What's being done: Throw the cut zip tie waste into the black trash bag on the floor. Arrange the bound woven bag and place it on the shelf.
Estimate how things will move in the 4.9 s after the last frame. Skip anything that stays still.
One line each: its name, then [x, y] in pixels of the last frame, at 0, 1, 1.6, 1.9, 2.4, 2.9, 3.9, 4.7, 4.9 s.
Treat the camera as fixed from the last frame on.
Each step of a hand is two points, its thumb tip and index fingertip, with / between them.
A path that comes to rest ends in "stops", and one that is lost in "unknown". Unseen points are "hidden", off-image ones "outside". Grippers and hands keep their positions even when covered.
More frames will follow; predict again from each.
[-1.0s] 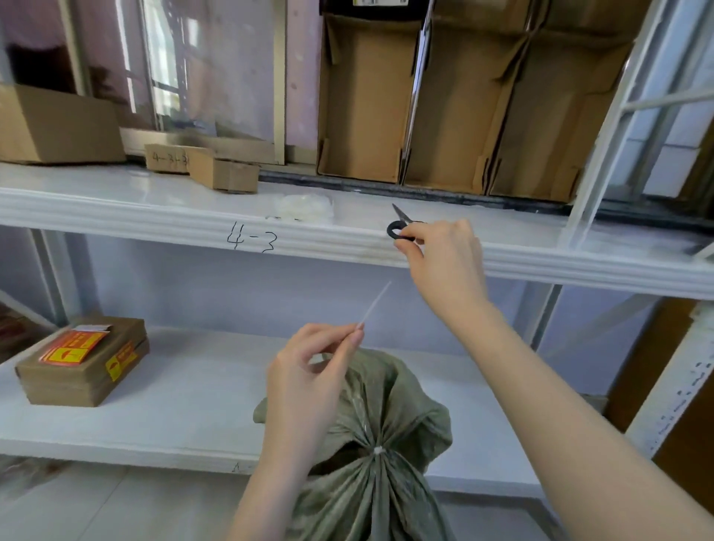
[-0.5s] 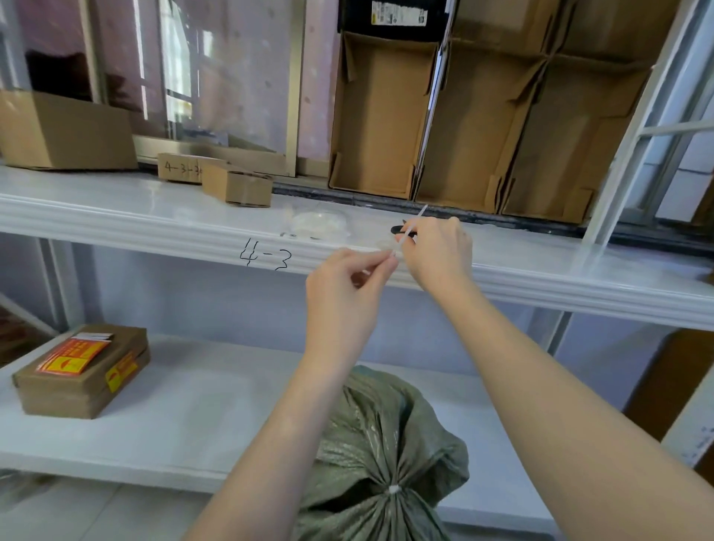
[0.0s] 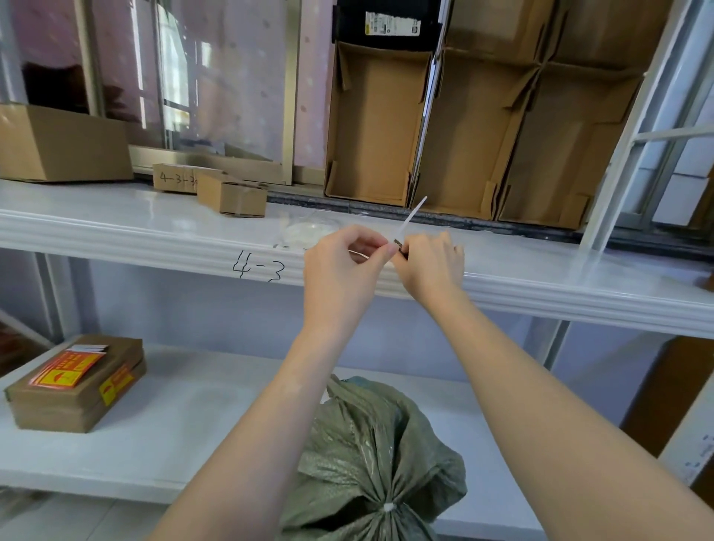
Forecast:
white zip tie offcut: [398, 233] outside outside outside outside hidden hidden hidden hidden
green woven bag: [370, 480] [370, 480] [370, 480] [370, 480] [370, 480] [370, 480] [370, 480] outside outside
left hand: [394, 242]/[392, 247] [682, 502]/[681, 508] outside outside outside outside [399, 507]/[396, 433] outside/[365, 532] outside/[357, 534]
right hand: [396, 243]/[406, 253] outside outside outside outside outside [434, 505]/[462, 441] outside/[389, 537] outside

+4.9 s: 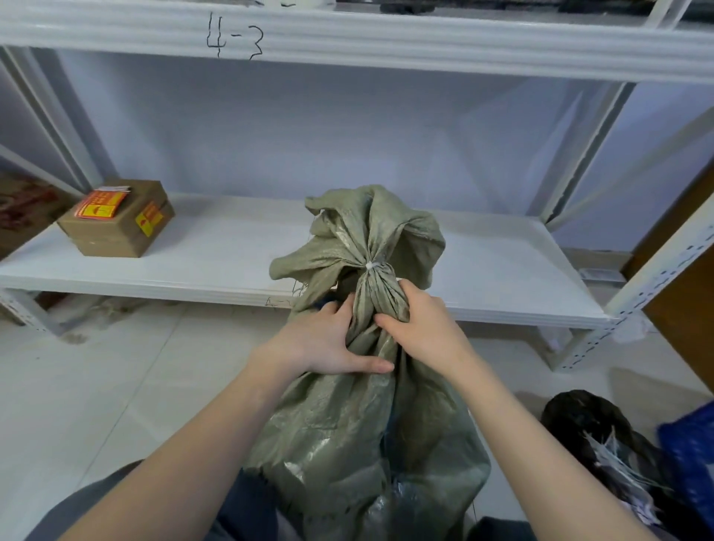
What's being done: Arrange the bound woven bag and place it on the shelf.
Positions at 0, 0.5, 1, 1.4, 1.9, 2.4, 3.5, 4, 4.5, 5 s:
green woven bag: [368, 407] [377, 411] [380, 379] [391, 326] [411, 225] [394, 217] [399, 198] [401, 195] [398, 186] [393, 186]
left hand: [394, 367]/[364, 293] [420, 350]/[375, 320] [386, 275]/[380, 270] [403, 163]/[396, 157] outside [396, 94]/[394, 82] [364, 271]/[372, 198] [365, 233]/[365, 164] [350, 214]/[361, 177] [338, 236]/[359, 193]
right hand: [375, 314]/[383, 296] [382, 295]/[390, 289] [409, 293]/[439, 237] [417, 315]/[485, 199] [446, 166]/[497, 38] [440, 223]/[438, 164] [403, 227]/[419, 174] [416, 271]/[414, 222] [419, 233]/[410, 187] [424, 239]/[408, 200]

